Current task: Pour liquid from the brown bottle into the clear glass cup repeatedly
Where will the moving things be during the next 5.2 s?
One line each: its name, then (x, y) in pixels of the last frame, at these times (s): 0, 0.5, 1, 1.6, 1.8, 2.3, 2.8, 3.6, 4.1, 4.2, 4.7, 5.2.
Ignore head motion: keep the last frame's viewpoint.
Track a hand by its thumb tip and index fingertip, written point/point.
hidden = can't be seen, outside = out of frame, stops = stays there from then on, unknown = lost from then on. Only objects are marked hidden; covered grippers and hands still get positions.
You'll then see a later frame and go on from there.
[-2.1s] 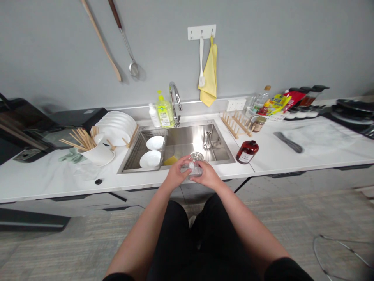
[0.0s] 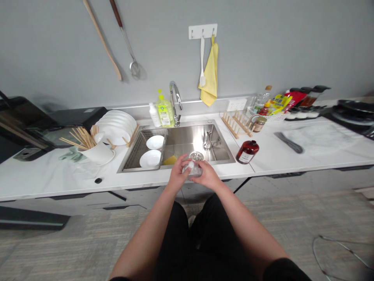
translucent white cap: (191, 165) (191, 165) (191, 164) (190, 159) (190, 158) (185, 155) (183, 157) (107, 178) stops
left hand: (193, 168)/(187, 155) (194, 169)/(191, 158) (192, 168)/(188, 158) (192, 162)/(190, 155) (191, 161)/(190, 154) (186, 159)/(182, 152) (186, 161)/(182, 154) (107, 180)/(102, 178) (108, 178)/(105, 182) (108, 178)/(105, 182) (110, 178)/(106, 181) (109, 186)/(104, 185)

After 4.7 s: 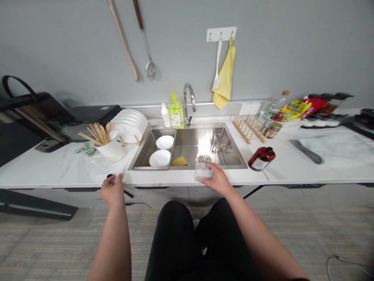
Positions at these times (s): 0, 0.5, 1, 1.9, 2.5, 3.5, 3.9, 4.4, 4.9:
clear glass container: (203, 172) (203, 171) (203, 171) (202, 173) (202, 173) (202, 173) (203, 169) (210, 149) (205, 147)
brown bottle with white label: (261, 158) (261, 158) (261, 158) (263, 158) (225, 178) (165, 171) (168, 168) (182, 148) (188, 142)
left hand: (121, 175)/(117, 178) (121, 183)/(116, 181) (182, 170)/(182, 165) (187, 167)/(186, 162) (215, 203)/(206, 171) (175, 184)/(166, 171) (176, 179)/(168, 168) (189, 155)/(182, 145) (193, 150)/(186, 138)
right hand: (201, 180)/(204, 168) (201, 180)/(203, 165) (205, 181)/(210, 161) (253, 160)/(264, 156) (218, 194)/(221, 166) (214, 181)/(217, 159) (200, 180)/(202, 162) (206, 155)/(209, 143) (202, 153)/(204, 143)

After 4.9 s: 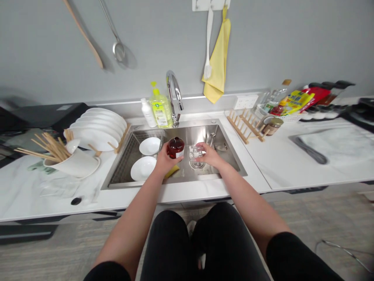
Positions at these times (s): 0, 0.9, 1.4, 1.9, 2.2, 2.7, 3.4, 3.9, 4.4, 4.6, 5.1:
brown bottle with white label: (175, 148) (180, 152) stops
left hand: (183, 158)/(173, 143) (180, 161)/(178, 146) (178, 160)/(179, 146) (177, 160)/(179, 145) (176, 160)/(178, 145) (174, 160)/(179, 146) stops

